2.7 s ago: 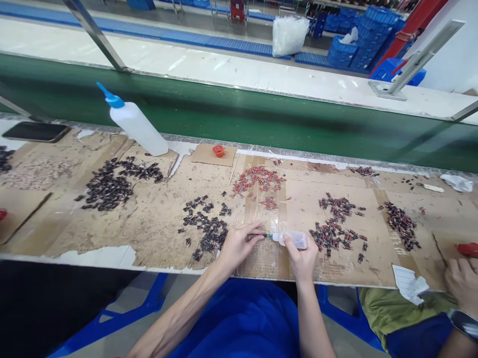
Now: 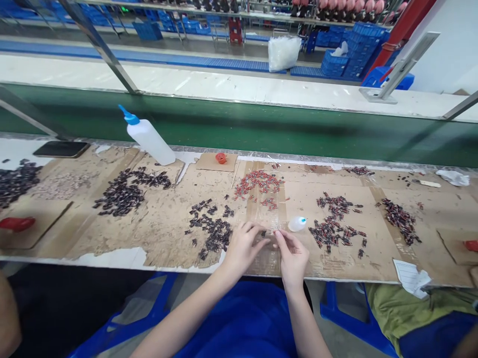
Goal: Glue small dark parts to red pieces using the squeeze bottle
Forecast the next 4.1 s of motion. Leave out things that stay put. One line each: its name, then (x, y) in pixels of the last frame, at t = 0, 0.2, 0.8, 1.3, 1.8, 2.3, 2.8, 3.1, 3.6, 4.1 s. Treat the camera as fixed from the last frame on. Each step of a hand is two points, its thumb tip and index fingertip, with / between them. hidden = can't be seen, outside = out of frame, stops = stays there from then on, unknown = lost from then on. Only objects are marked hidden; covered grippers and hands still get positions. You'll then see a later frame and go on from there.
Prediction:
small squeeze bottle with blue tip: (297, 224) (297, 224) (297, 224) (297, 224) (297, 224) (297, 224) (291, 230) (291, 233) (286, 226) (287, 225)
small dark part: (264, 234) (264, 230) (267, 234) (271, 234) (276, 237) hidden hidden hidden hidden hidden
left hand: (266, 236)/(267, 232) (261, 232)/(267, 231) (262, 232)/(269, 235) (268, 236)/(273, 233) (275, 240)/(274, 234) (226, 196)/(227, 196) (258, 228)/(263, 228) (260, 231)/(264, 226) (260, 229)/(263, 222) (260, 229)/(263, 222)
right hand: (276, 233)/(275, 231) (276, 235)/(274, 232) (269, 235)/(268, 235) (274, 233)/(273, 235) (279, 239)/(278, 234) (298, 230)/(307, 220) (283, 235)/(289, 228) (288, 228)/(287, 230) (283, 221)/(283, 227) (284, 220)/(285, 227)

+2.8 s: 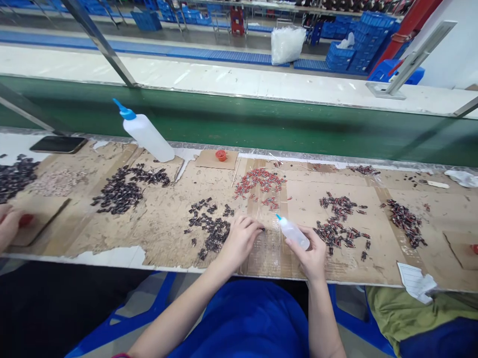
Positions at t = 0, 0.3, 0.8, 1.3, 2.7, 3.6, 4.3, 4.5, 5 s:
small squeeze bottle with blue tip: (293, 233) (293, 235) (288, 228) (290, 228) (296, 214) stops
small dark part: (262, 230) (265, 229) (266, 228) (266, 228) (266, 229) (265, 229) (268, 235) stops
small red piece: hidden hidden hidden hidden (237, 194) (276, 227) (271, 233) stops
left hand: (260, 229)/(265, 230) (261, 233)/(265, 227) (261, 230)/(265, 223) (261, 230)/(265, 223) (236, 197)/(241, 198) (265, 231)/(268, 227) (265, 233)/(270, 236) (266, 235)/(271, 236) (270, 239)/(269, 232)
right hand: (285, 238)/(291, 230) (290, 230)/(289, 232) (285, 223)/(285, 229) (286, 222)/(286, 229) (289, 215)/(308, 207) (278, 231)/(274, 228) (270, 235)/(267, 237) (272, 235)/(269, 236) (275, 237)/(271, 237)

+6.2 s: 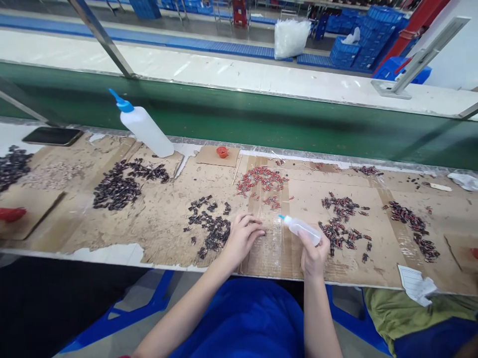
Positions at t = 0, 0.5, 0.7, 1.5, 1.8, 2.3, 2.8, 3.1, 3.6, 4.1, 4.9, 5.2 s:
small squeeze bottle with blue tip: (301, 230) (292, 234) (293, 235) (292, 234) (289, 233) (307, 224) (294, 221) stops
small dark part: (264, 234) (263, 233) (265, 233) (266, 231) (265, 232) (267, 232) (267, 235) (267, 235) (265, 232) (267, 231) (269, 234) (273, 237)
small red piece: hidden hidden hidden hidden hidden hidden (263, 199) (274, 221) (275, 232) (273, 230) (272, 232) (275, 236)
left hand: (263, 230)/(266, 232) (258, 233)/(264, 219) (260, 234)/(265, 222) (262, 233)/(264, 229) (262, 234)/(264, 229) (263, 231)/(265, 223) (257, 199)/(262, 201) (270, 219)/(274, 219) (266, 236)/(271, 232) (263, 230)/(268, 231) (268, 235)/(272, 234) (272, 240)/(275, 240)
right hand: (297, 229)/(301, 227) (291, 229)/(291, 237) (292, 228)/(292, 236) (290, 228)/(290, 238) (288, 227)/(288, 238) (296, 226)/(313, 228) (296, 237)/(314, 234) (275, 239)/(278, 231) (277, 235)/(273, 234) (274, 235)/(270, 230) (273, 237)/(270, 231) (276, 241)/(273, 235)

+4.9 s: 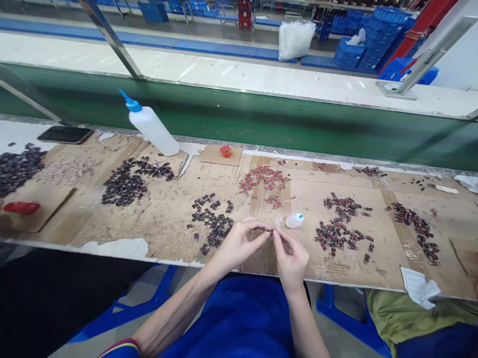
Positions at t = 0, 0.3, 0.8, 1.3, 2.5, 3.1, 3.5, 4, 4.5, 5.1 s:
small squeeze bottle with blue tip: (294, 220) (294, 220) (294, 220) (302, 224) (292, 231) (293, 231) (302, 230) (299, 222) stops
small dark part: hidden hidden hidden (260, 218) (268, 228) stops
small red piece: hidden hidden hidden hidden hidden hidden hidden (266, 199) (276, 227) (275, 229)
left hand: (269, 233)/(273, 232) (273, 238)/(275, 238) (225, 204)/(238, 204) (254, 216)/(262, 219) (265, 230)/(268, 224) (265, 229)/(268, 224) (265, 230)/(269, 225) (263, 200)/(266, 202) (272, 222)/(274, 226) (267, 228)/(272, 231)
right hand: (274, 235)/(271, 230) (277, 239)/(274, 233) (309, 231)/(315, 221) (290, 225)/(299, 217) (291, 225)/(288, 233) (291, 225)/(289, 234) (302, 225)/(299, 228) (289, 225)/(308, 217) (277, 232)/(278, 226) (277, 232)/(275, 232)

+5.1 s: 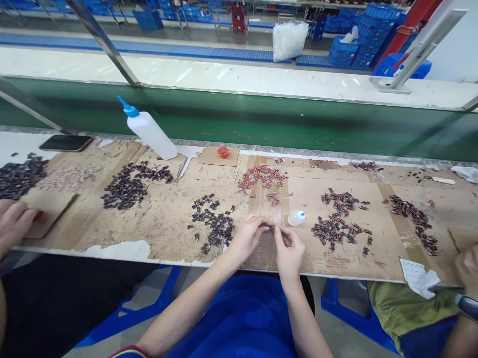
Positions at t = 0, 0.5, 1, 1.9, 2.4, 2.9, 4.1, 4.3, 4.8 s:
small squeeze bottle with blue tip: (297, 218) (297, 218) (297, 218) (298, 221) (298, 224) (286, 225) (302, 215) (296, 216) (299, 221)
small dark part: (269, 227) (271, 228) (277, 234) hidden hidden hidden hidden hidden hidden
small dark part: hidden hidden hidden (244, 209) (264, 225) stops
left hand: (266, 225)/(271, 228) (267, 228)/(273, 229) (274, 236)/(276, 234) (243, 212)/(247, 211) (259, 228)/(265, 218) (259, 227)/(265, 215) (260, 226)/(266, 215) (259, 202)/(263, 199) (267, 200)/(269, 204)
right hand: (275, 228)/(274, 229) (275, 230)/(272, 229) (280, 235)/(276, 231) (288, 224)/(298, 221) (297, 220)/(297, 226) (283, 220)/(284, 227) (294, 218)/(306, 218) (288, 218)/(306, 218) (285, 234)/(302, 229)

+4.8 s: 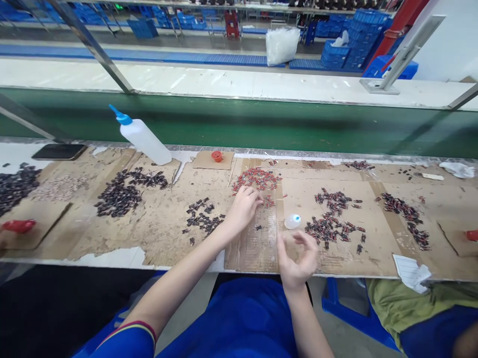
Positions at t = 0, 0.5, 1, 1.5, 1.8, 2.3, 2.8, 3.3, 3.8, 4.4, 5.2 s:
small squeeze bottle with blue tip: (293, 221) (293, 221) (293, 221) (293, 221) (293, 221) (292, 220) (294, 227) (287, 229) (284, 229) (285, 228) (291, 223)
small dark part: (258, 228) (258, 227) (261, 229) (263, 231) (276, 236) hidden hidden hidden hidden hidden hidden
small dark part: hidden hidden hidden hidden hidden hidden (246, 220) (263, 230) stops
small red piece: (261, 201) (267, 225) (264, 227) (265, 230) (278, 235) hidden hidden hidden hidden hidden hidden
left hand: (261, 201)/(263, 205) (256, 227)/(260, 224) (257, 227)/(263, 228) (260, 233)/(264, 231) (271, 240)/(270, 220) (219, 214)/(227, 217) (246, 220)/(251, 223) (259, 232)/(263, 228) (259, 232)/(263, 225) (258, 232)/(262, 225) (257, 202)/(263, 204)
right hand: (279, 234)/(295, 229) (269, 229)/(265, 227) (264, 228)/(262, 229) (267, 234)/(263, 232) (284, 238)/(284, 232) (286, 226)/(295, 215) (287, 229)/(293, 224) (285, 224)/(287, 232) (282, 222)/(284, 232) (282, 222)/(284, 230) (280, 221)/(304, 215)

